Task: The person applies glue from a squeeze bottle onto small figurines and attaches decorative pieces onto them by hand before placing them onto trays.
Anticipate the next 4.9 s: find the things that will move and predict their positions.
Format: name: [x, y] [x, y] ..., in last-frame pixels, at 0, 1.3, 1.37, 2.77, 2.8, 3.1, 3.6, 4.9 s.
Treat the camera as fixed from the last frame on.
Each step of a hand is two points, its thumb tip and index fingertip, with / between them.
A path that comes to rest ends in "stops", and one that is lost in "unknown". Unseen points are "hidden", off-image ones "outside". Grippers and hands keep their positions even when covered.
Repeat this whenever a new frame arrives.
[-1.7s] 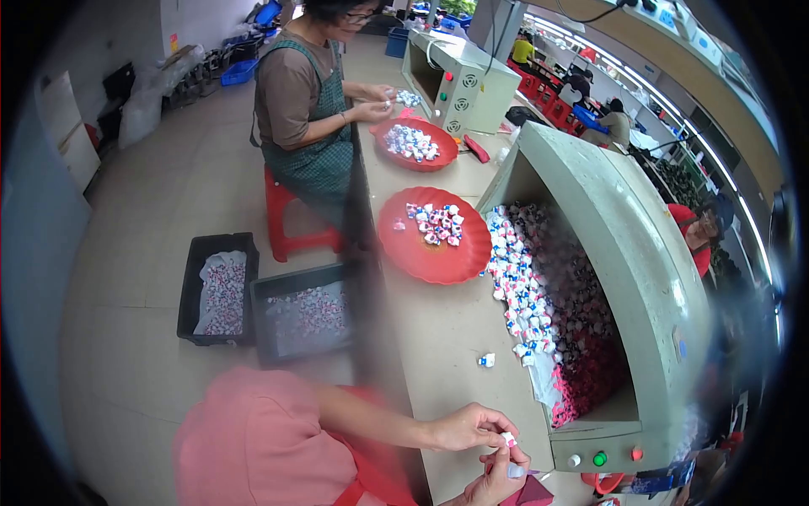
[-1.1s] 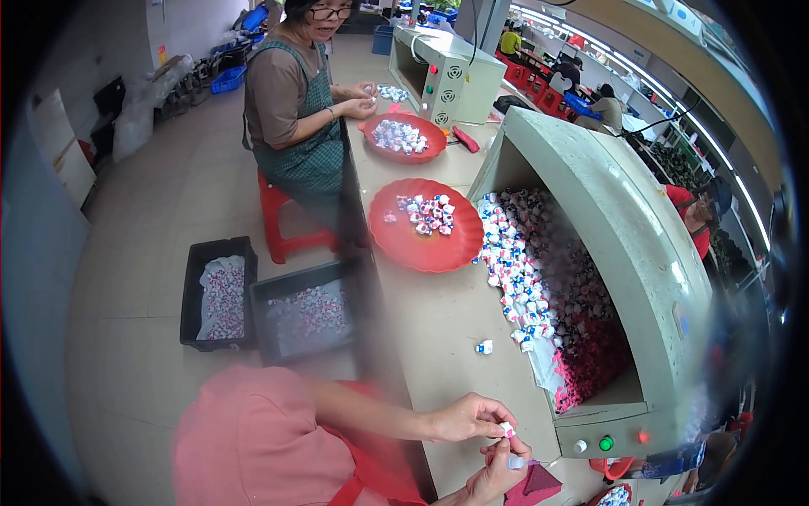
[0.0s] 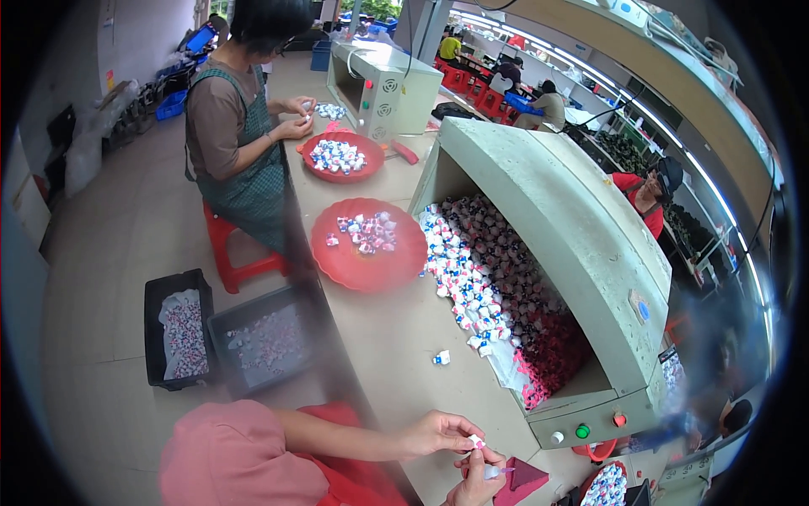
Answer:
glue squeeze bottle with purple nozzle: [492, 472] [496, 487] [496, 485] [469, 456] [467, 455] [463, 442] [476, 456] [475, 480]
small white and blue figurine: [475, 443] [481, 464] [481, 460] [453, 431] [448, 429] [403, 293] hidden hidden
small white and blue figurine: [441, 358] [441, 358] [441, 358] [441, 358] [441, 358] [441, 358] [456, 377] [469, 420]
left hand: [472, 443]/[480, 439] [472, 463]/[484, 457] [472, 461]/[483, 456] [443, 430]/[451, 423] [440, 427]/[448, 421] [398, 305]/[403, 293] [450, 380]/[463, 368] [461, 429]/[474, 411]
right hand: [478, 451]/[483, 448] [476, 470]/[487, 462] [475, 469]/[486, 461] [451, 439]/[458, 431] [448, 436]/[455, 429] [446, 426]/[457, 423] [465, 458]/[488, 450] [471, 472]/[485, 465]

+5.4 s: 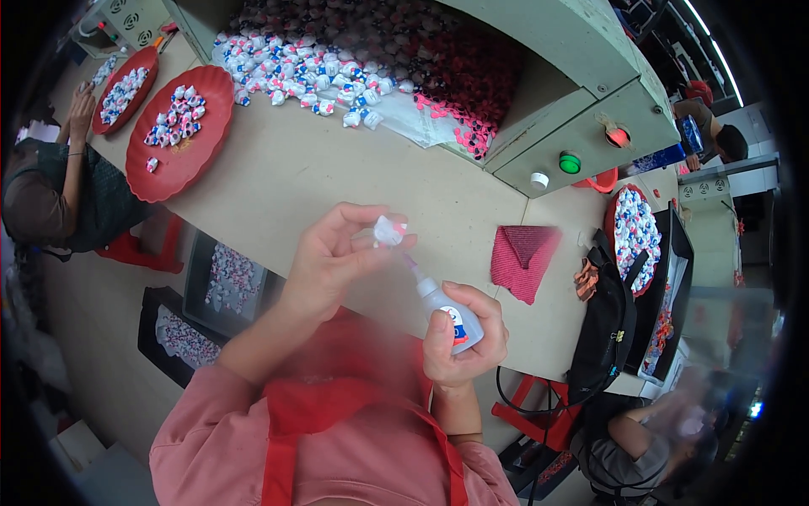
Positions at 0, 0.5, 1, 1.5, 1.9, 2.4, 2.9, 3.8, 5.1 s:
glue squeeze bottle with purple nozzle: [453, 319] [453, 319] [444, 285] [448, 110] [461, 173] [467, 229] [441, 266] [435, 270] [464, 279]
small white and blue figurine: [388, 231] [381, 224] [373, 217] [324, 212] [355, 211] [373, 227] [379, 234] [384, 241] [410, 266]
small pink bow piece: hidden hidden hidden [424, 103] [435, 162] stops
tiny black and pink decorative piece: hidden hidden hidden hidden [439, 173] [441, 220] [390, 241] [393, 245] hidden
right hand: [438, 312]/[454, 286] [436, 310]/[453, 284] [439, 277]/[445, 259] [441, 116]/[457, 112] [448, 178]/[457, 171] [447, 232]/[450, 218] [393, 255]/[402, 247] [398, 257]/[402, 242] [407, 278]/[414, 261]

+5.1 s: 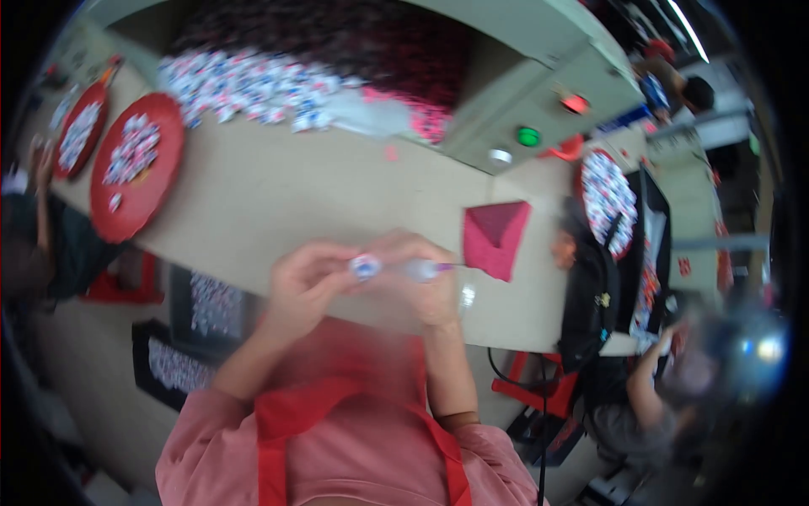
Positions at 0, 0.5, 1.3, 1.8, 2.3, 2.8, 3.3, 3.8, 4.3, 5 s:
glue squeeze bottle with purple nozzle: [423, 269] [388, 259] [419, 255] [439, 255] [432, 252] [419, 258] [357, 244] [373, 240] [370, 241] [376, 252]
small white and blue figurine: [365, 267] [329, 256] [374, 245] [399, 243] [394, 242] [377, 247] [277, 216] hidden hidden hidden
left hand: [344, 275]/[344, 254] [315, 260]/[308, 244] [364, 247]/[357, 237] [391, 245]/[385, 233] [388, 244]/[383, 234] [368, 250]/[365, 237] [268, 216]/[268, 204] [231, 74]/[228, 57] [273, 22]/[269, 16] [261, 83]/[263, 67]
right hand: [366, 279]/[369, 261] [346, 275]/[351, 258] [392, 263]/[393, 250] [417, 258]/[417, 248] [408, 255]/[407, 245] [392, 261]/[393, 255] [339, 254]/[348, 242] [351, 239]/[358, 233] [346, 243]/[355, 237] [360, 248]/[363, 242]

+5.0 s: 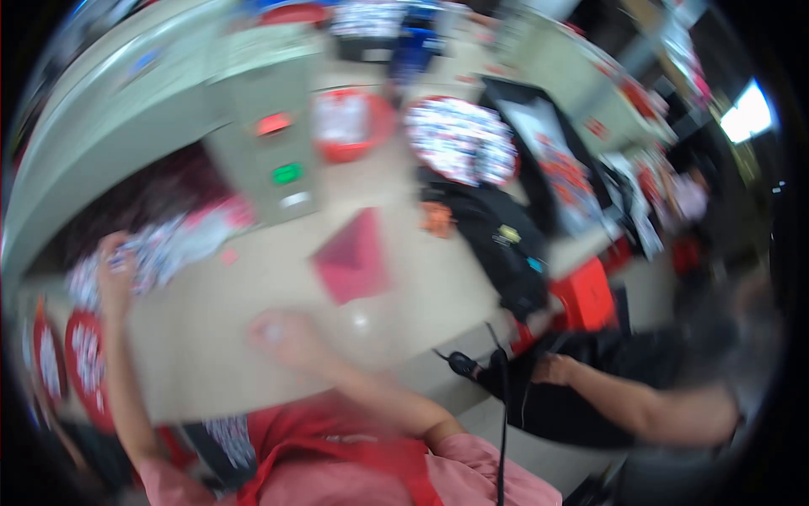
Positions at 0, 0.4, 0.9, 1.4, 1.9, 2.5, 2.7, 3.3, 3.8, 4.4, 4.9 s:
glue squeeze bottle with purple nozzle: [272, 333] [293, 320] [289, 330] [342, 220] [413, 204] [482, 181] [461, 176] [519, 166] [543, 172] [566, 281] [250, 358]
red scalloped plate: [461, 143] [461, 143] [461, 143] [461, 143] [461, 143] [461, 143] [454, 137] [463, 139] [476, 128] [451, 226] [147, 377]
heap of white and blue figurines: [461, 142] [461, 142] [461, 142] [461, 142] [461, 142] [461, 142] [454, 135] [464, 135] [475, 125] [451, 223] [148, 374]
handful of white and blue figurines: [121, 259] [155, 257] [166, 312] stops
left hand: [130, 252]/[126, 238] [187, 258]/[176, 229] [228, 123]/[220, 108] unknown
right hand: [256, 337]/[258, 331] [262, 330]/[264, 324] [265, 332]/[268, 326] [308, 211]/[320, 202] [390, 197]/[396, 193] [456, 168]/[477, 161] [457, 174]/[478, 164] [505, 170]/[504, 166] [525, 172]/[524, 155] [576, 255]/[555, 227] [222, 319]/[216, 313]

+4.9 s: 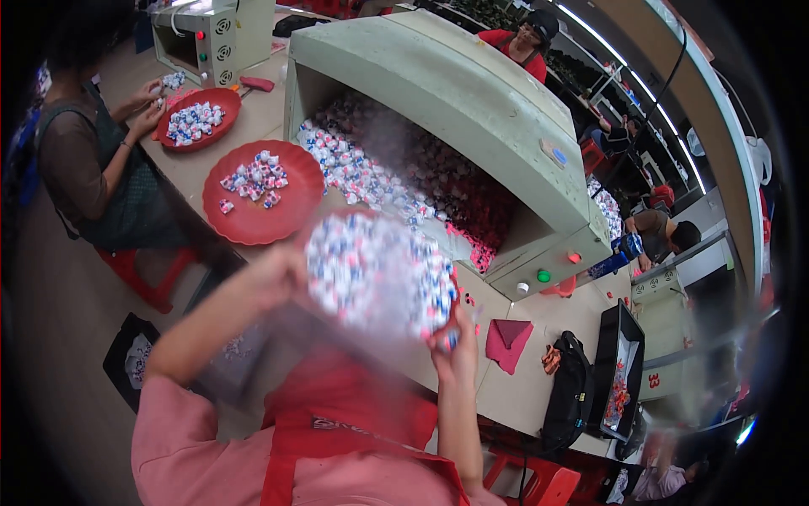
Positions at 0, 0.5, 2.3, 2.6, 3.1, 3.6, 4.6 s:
glue squeeze bottle with purple nozzle: [450, 339] [432, 236] [599, 436] [583, 400] [585, 403] [584, 403] [647, 412]
red scalloped plate: [379, 276] [375, 186] [621, 345] [611, 328] [512, 411] [509, 408] [543, 406]
heap of white and blue figurines: [379, 275] [373, 163] hidden hidden hidden hidden hidden
black waist bag: [569, 392] [569, 392] [569, 392] [570, 406] [569, 397] [567, 399] [615, 408]
left hand: [314, 267]/[345, 247] [314, 157]/[315, 156] [607, 333]/[603, 317] [595, 328]/[591, 290] [482, 395]/[475, 373] [477, 396]/[472, 374] [522, 398]/[514, 376]
right hand: [467, 306]/[455, 297] [441, 206]/[433, 211] [594, 420]/[597, 417] [573, 406]/[584, 404] [575, 410]/[582, 409] [572, 410]/[580, 407] [636, 414]/[637, 412]

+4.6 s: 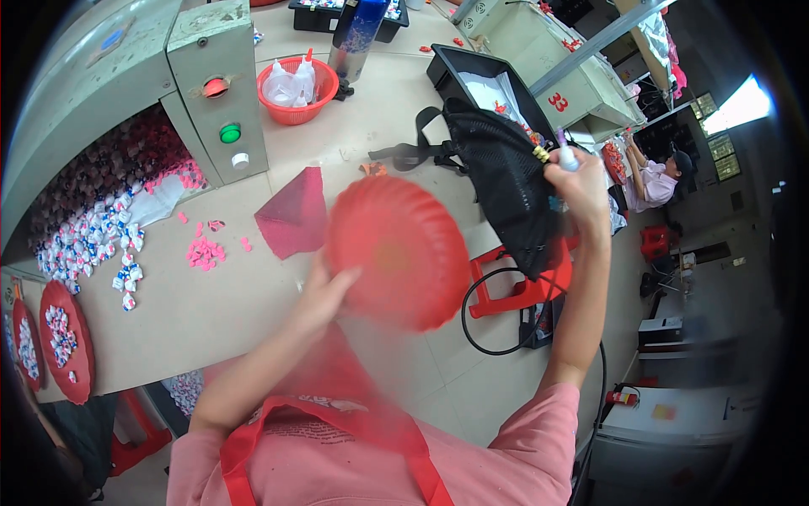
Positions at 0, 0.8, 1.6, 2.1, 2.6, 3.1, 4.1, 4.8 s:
glue squeeze bottle with purple nozzle: [568, 158] [472, 138] [246, 275] [247, 292] [250, 297] [225, 333] stops
small white and blue figurine: [129, 302] [129, 302] [129, 296] [173, 292] [182, 286] stops
red scalloped plate: [396, 254] [399, 180] stops
black waist bag: [508, 183] [423, 158] [380, 163] stops
left hand: [358, 269]/[341, 242] [346, 205]/[350, 194] [136, 295]/[121, 285] [171, 307]/[170, 274] [184, 307]/[171, 272] [186, 311]/[164, 278] [188, 314]/[167, 280] [182, 313]/[174, 278]
right hand: [550, 169]/[551, 164] [456, 143]/[467, 138] [243, 295]/[238, 259] [240, 304]/[250, 263] [240, 305]/[258, 268] [213, 339]/[215, 303] [212, 340]/[213, 306] [216, 330]/[203, 308]

